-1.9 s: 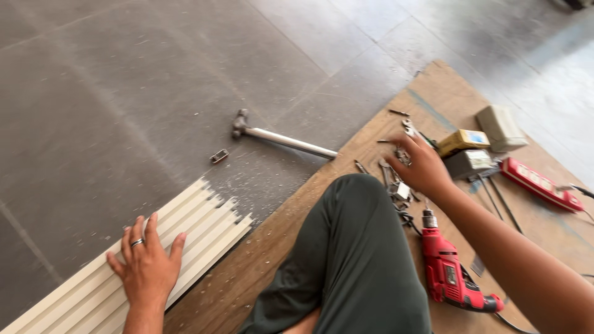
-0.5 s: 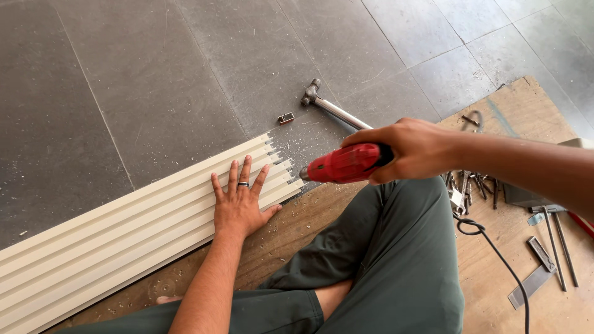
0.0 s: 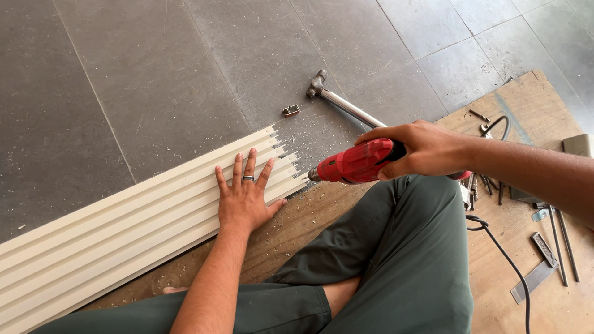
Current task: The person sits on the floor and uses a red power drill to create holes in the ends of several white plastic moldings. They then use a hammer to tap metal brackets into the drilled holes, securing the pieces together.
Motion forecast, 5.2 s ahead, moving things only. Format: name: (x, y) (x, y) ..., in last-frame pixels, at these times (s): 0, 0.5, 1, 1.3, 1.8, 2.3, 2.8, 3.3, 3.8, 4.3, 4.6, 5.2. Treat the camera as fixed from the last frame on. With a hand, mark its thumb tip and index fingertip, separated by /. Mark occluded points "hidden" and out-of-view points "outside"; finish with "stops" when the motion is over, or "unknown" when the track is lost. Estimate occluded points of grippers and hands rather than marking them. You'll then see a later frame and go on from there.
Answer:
red power drill: (362, 161) (336, 174) (326, 169) (320, 173) (337, 148) (331, 148) (317, 153) (316, 164) (319, 154) (344, 129) (343, 131) (341, 136)
left hand: (286, 202)/(272, 160) (284, 202)/(271, 159) (286, 201)/(275, 158) (285, 202)/(275, 158) (287, 202)/(274, 157) (287, 200)/(275, 157) (287, 200)/(271, 154) (286, 199)/(268, 154) (286, 201)/(268, 155) (285, 179)/(260, 146) (257, 157)/(227, 144) (269, 178)/(228, 146)
right hand: (384, 179)/(358, 141) (353, 198)/(328, 161) (366, 181)/(319, 158) (353, 183)/(311, 166) (359, 173)/(329, 133) (352, 171)/(323, 133) (342, 167)/(306, 145) (344, 164)/(302, 156) (348, 167)/(309, 150) (359, 152)/(329, 115) (361, 156)/(331, 121) (359, 159)/(329, 120)

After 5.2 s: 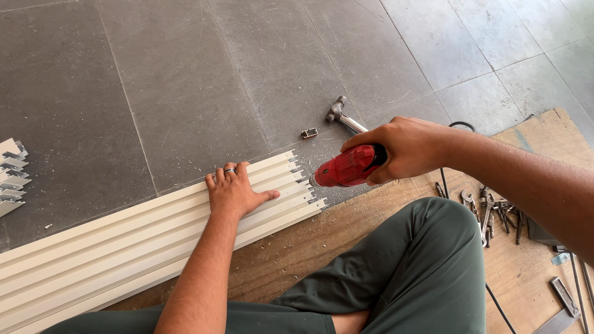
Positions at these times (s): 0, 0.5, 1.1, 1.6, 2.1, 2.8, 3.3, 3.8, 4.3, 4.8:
red power drill: (353, 165) (339, 168) (336, 169) (341, 151) (331, 154) (310, 160) (315, 161) (312, 161) (317, 154) (319, 145)
left hand: (280, 198)/(243, 165) (280, 198)/(243, 167) (281, 196)/(244, 164) (274, 186)/(245, 165) (274, 186)/(245, 164) (274, 187)/(245, 165) (272, 186)/(243, 165) (272, 186)/(242, 165) (271, 187)/(243, 166) (265, 176)/(244, 168)
right hand: (369, 187)/(342, 147) (357, 185)/(329, 156) (355, 185)/(323, 158) (361, 171)/(333, 134) (350, 173)/(323, 138) (336, 171)/(306, 153) (340, 172)/(306, 153) (338, 167)/(300, 150) (340, 166)/(308, 142) (342, 161)/(315, 129)

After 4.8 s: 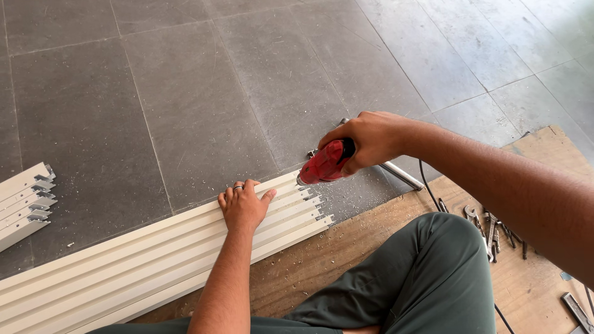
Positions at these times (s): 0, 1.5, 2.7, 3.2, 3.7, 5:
red power drill: (328, 161) (314, 167) (328, 150) (317, 153) (312, 159) (505, 325)
left hand: (275, 193)/(255, 186) (276, 195)/(257, 185) (275, 195)/(261, 185) (276, 194)/(262, 185) (275, 196)/(261, 186) (285, 255)/(275, 206)
right hand: (350, 176)/(324, 147) (337, 177)/(307, 157) (351, 163)/(324, 134) (340, 164)/(316, 139) (339, 163)/(309, 148) (489, 316)/(513, 298)

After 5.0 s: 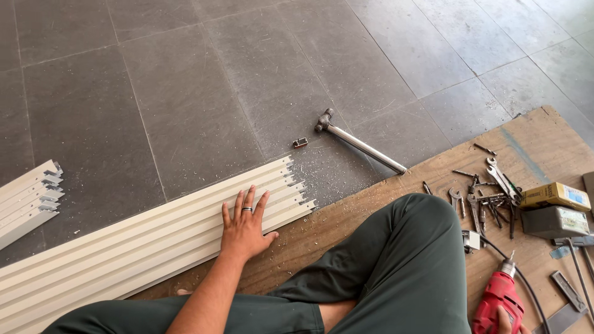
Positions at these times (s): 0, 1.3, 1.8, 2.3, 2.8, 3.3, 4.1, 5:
red power drill: (498, 302) (501, 272) stops
pair of long white moldings: (162, 265) (147, 263) (149, 270) (153, 269) (167, 256) stops
pair of long white moldings: (151, 244) (151, 244) (151, 244) (151, 244) (138, 228) (143, 241) (147, 252) (148, 248)
left hand: (276, 237)/(265, 191) (255, 237)/(238, 205) (255, 234)/(245, 215) (266, 234)/(248, 214) (258, 218)/(240, 207) (239, 197)/(231, 198) (242, 202)/(230, 197) (220, 181)/(212, 181)
right hand: (480, 292)/(504, 272) (300, 211)/(300, 189) (297, 202)/(296, 195) (300, 183)/(320, 182) (286, 189)/(284, 167) (288, 180)/(295, 171) (281, 162)/(290, 146) (286, 154)/(294, 165)

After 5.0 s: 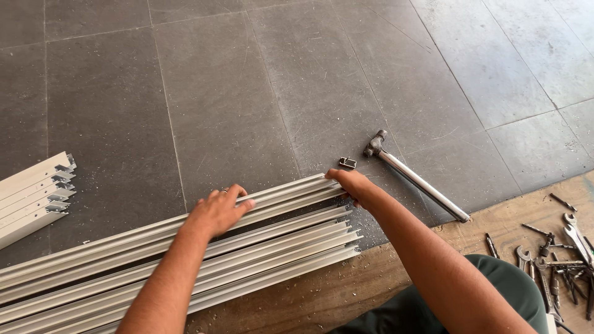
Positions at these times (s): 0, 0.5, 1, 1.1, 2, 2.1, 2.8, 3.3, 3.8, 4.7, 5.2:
small metal bracket: (347, 162) (347, 162) (347, 162) (347, 162) (341, 170) (344, 174) (347, 235) (339, 232) stops
pair of long white moldings: (167, 238) (165, 242) (155, 237) (160, 228) stops
left hand: (253, 203)/(243, 198) (259, 221)/(242, 202) (268, 229)/(245, 201) (274, 237)/(249, 200) (293, 273)/(284, 218) (291, 269)/(283, 215) (343, 248)/(327, 224) (335, 241)/(323, 228) (334, 239)/(324, 228) stops
right hand: (327, 176)/(333, 188) (346, 181)/(340, 180) (348, 185)/(341, 177) (359, 188)/(350, 182) (338, 175)/(337, 163) (339, 178)/(338, 167) (348, 240)/(341, 227) (362, 209)/(362, 190) (387, 174)/(398, 154) (384, 177)/(390, 162) (395, 163)/(396, 174)

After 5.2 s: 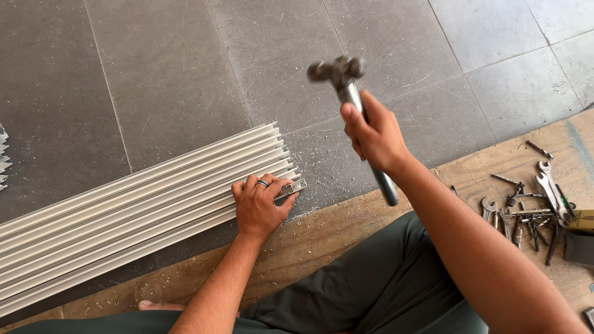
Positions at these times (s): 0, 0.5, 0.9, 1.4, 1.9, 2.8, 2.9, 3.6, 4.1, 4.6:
ball-peen hammer with metal handle: (362, 125) (350, 170) (337, 158) (346, 150) (346, 151) (356, 180) (355, 173) (346, 152) (345, 151) (335, 154)
small metal bracket: (294, 186) (294, 187) (295, 187) (284, 177) (287, 174) (281, 178) (286, 174) (279, 165) stops
left hand: (296, 196)/(287, 184) (296, 197)/(288, 184) (298, 195)/(289, 181) (284, 187)/(274, 175) (289, 186)/(281, 173) (290, 184)/(282, 174) (290, 183)/(281, 172) (278, 177)/(268, 162) (281, 176)/(272, 162) (283, 174)/(274, 162)
right hand: (346, 108)/(352, 122) (337, 182)/(349, 174) (318, 162)/(334, 155) (325, 148)/(341, 145) (325, 148)/(340, 145) (317, 182)/(332, 169) (320, 173)/(334, 164) (323, 150)/(339, 148) (322, 150)/(339, 146) (314, 157)/(326, 142)

